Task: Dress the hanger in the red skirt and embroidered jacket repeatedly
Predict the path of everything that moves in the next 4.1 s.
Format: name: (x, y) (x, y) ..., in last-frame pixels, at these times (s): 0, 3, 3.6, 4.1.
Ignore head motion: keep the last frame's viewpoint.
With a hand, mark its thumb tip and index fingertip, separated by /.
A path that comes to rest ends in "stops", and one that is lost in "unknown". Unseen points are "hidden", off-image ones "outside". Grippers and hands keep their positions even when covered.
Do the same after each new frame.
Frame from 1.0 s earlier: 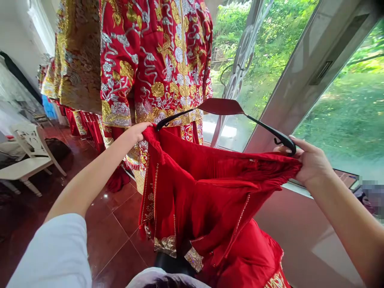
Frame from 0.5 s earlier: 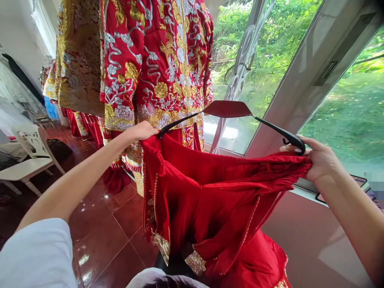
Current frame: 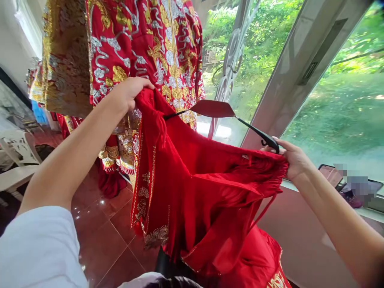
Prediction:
red pleated skirt with gold panels: (201, 196) (199, 188) (204, 188) (211, 186)
left hand: (153, 89)/(153, 90) (178, 93)/(179, 108) (232, 110)/(229, 112) (236, 108)/(234, 111)
right hand: (270, 141)/(265, 147) (208, 116)/(219, 117) (255, 115)/(250, 125) (249, 148)/(242, 151)

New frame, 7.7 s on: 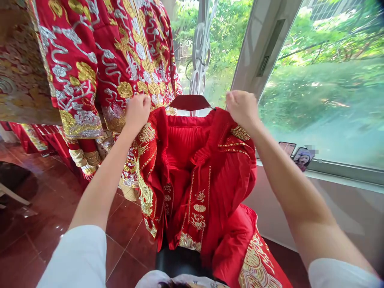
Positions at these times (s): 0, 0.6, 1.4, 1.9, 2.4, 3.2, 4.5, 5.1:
red pleated skirt with gold panels: (195, 176) (194, 170) (197, 163) (198, 156) (195, 157) (196, 159) (195, 159) (192, 163)
left hand: (152, 106)/(152, 112) (162, 159)/(159, 148) (192, 165)/(193, 165) (196, 168)/(196, 171) (192, 169)/(192, 170) (189, 168)/(189, 164) (187, 194)/(187, 196) (190, 191)/(191, 192)
right hand: (230, 96)/(228, 108) (206, 160)/(219, 172) (189, 199)/(185, 194) (192, 197)/(194, 193) unknown

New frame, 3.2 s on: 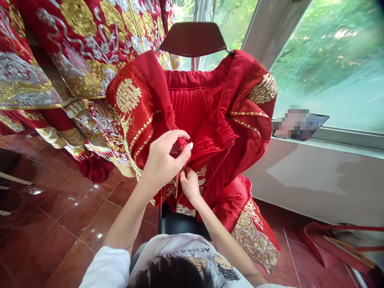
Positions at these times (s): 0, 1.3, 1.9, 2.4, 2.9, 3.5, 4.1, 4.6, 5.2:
red pleated skirt with gold panels: (195, 132) (193, 132) (190, 137) (190, 136) (189, 139) (191, 143) (191, 141) (192, 140) (191, 137)
left hand: (187, 145)/(188, 139) (184, 170)/(183, 172) (186, 167)/(187, 168) (183, 168)/(185, 170) (184, 165)/(187, 169) (181, 145)/(182, 151) (184, 171)/(185, 168) (182, 153)/(180, 153) (178, 155)/(172, 154)
right hand: (181, 169)/(180, 174) (185, 163)/(188, 171) (191, 144)/(189, 151) (181, 137)/(178, 145) (181, 136)/(175, 148) (189, 145)/(188, 148) (184, 157)/(183, 161) (183, 160)/(182, 164) (183, 160)/(182, 164)

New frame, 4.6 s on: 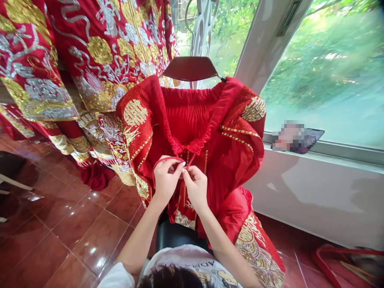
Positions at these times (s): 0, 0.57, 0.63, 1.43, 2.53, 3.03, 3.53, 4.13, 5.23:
red pleated skirt with gold panels: (191, 150) (190, 148) (190, 148) (190, 150) (190, 160) stops
left hand: (181, 163)/(180, 162) (178, 164)/(173, 163) (177, 167)/(172, 165) (186, 159)/(189, 170) (181, 136)/(185, 136) (168, 108)/(157, 108) (158, 115)/(158, 120) (190, 109)/(188, 112) (185, 105)/(176, 104)
right hand: (182, 169)/(181, 173) (182, 169)/(181, 173) (183, 169)/(181, 173) (184, 169)/(183, 174) (197, 131)/(196, 135) (221, 106)/(225, 106) (212, 132)/(201, 100) (192, 107)/(187, 69) (198, 102)/(202, 66)

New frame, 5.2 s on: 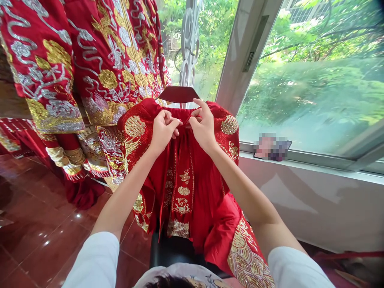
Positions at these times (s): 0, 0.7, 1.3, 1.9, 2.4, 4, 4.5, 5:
red pleated skirt with gold panels: (183, 168) (181, 169) (181, 168) (181, 167) (182, 169) (173, 169) (175, 168) (179, 171)
left hand: (177, 121)/(170, 120) (174, 121)/(165, 123) (153, 104)/(145, 109) (143, 96)/(140, 111) (146, 110)/(150, 113) (145, 106)/(147, 106) (140, 107)/(141, 112) (138, 110)/(144, 117)
right hand: (187, 119)/(189, 94) (190, 116)/(191, 109) (209, 110)/(206, 104) (216, 100)/(209, 106) (224, 111)/(227, 116) unknown

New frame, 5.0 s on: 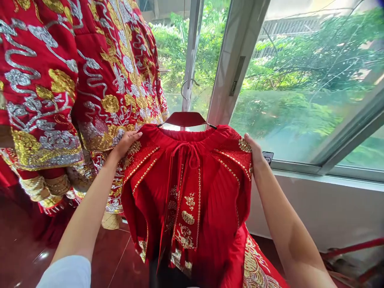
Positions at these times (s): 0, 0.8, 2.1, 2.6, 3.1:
red jacket with gold embroidery: (258, 264) (258, 264) hidden (299, 209) (242, 235)
left hand: (144, 134)/(147, 139) (175, 160)/(172, 168) (230, 247)/(234, 241) (266, 283)/(241, 205) (184, 256)/(171, 189)
right hand: (242, 133)/(225, 140) (193, 167)/(192, 170) unknown

